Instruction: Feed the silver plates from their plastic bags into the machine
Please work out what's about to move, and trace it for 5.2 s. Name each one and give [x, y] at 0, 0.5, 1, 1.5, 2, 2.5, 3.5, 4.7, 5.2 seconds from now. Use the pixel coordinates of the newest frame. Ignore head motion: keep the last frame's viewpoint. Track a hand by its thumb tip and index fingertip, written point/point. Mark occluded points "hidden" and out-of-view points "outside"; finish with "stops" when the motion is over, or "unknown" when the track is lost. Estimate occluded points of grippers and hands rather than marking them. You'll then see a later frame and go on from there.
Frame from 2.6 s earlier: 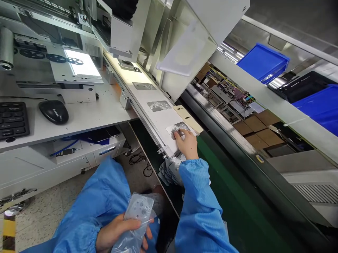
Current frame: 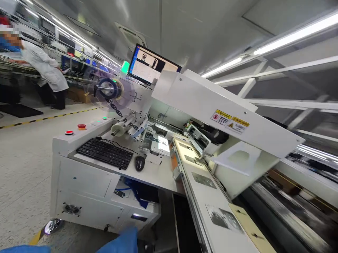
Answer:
silver plate: hidden hidden hidden hidden hidden hidden outside [226, 228] [225, 224]

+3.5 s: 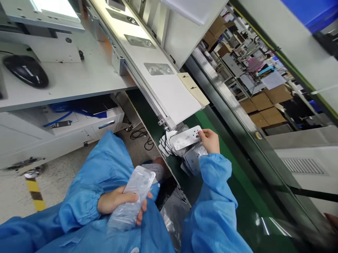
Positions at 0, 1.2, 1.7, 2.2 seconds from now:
bundle of bagged silver plates: [132, 199] hidden hidden [148, 205]
silver plate: [186, 138] [182, 91] [182, 88] [204, 91]
right hand: [200, 128]/[202, 132] [174, 100]/[176, 97] [172, 95]/[175, 92] [155, 209]/[149, 192]

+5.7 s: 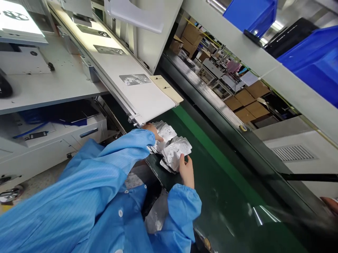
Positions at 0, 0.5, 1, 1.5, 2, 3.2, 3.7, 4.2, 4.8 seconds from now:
stack of silver plates: [163, 136] [163, 138] [163, 140] [144, 166] [230, 222] [207, 202] [208, 213] [135, 197] [71, 170]
right hand: [181, 154]/[186, 156] [175, 152]/[177, 152] [176, 154]/[177, 153] [186, 160]/[191, 158] [247, 226]/[248, 227] [228, 214]/[222, 206] [223, 198]/[216, 202] [158, 166]/[159, 160] [154, 89]/[158, 91]

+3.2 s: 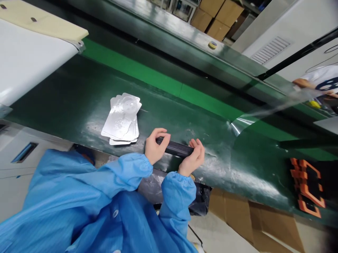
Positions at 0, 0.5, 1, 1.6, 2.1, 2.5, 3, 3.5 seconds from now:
stack of silver plates: [175, 148] [166, 163] [35, 215] outside outside outside outside [78, 123]
left hand: [168, 137]/[167, 134] [157, 164]/[163, 150] [24, 204]/[69, 187] outside outside outside outside [74, 117]/[95, 115]
right hand: [199, 147]/[195, 142] [179, 138]/[176, 146] [37, 161]/[62, 145] outside outside outside [62, 61]/[83, 57] [120, 108]/[135, 98]

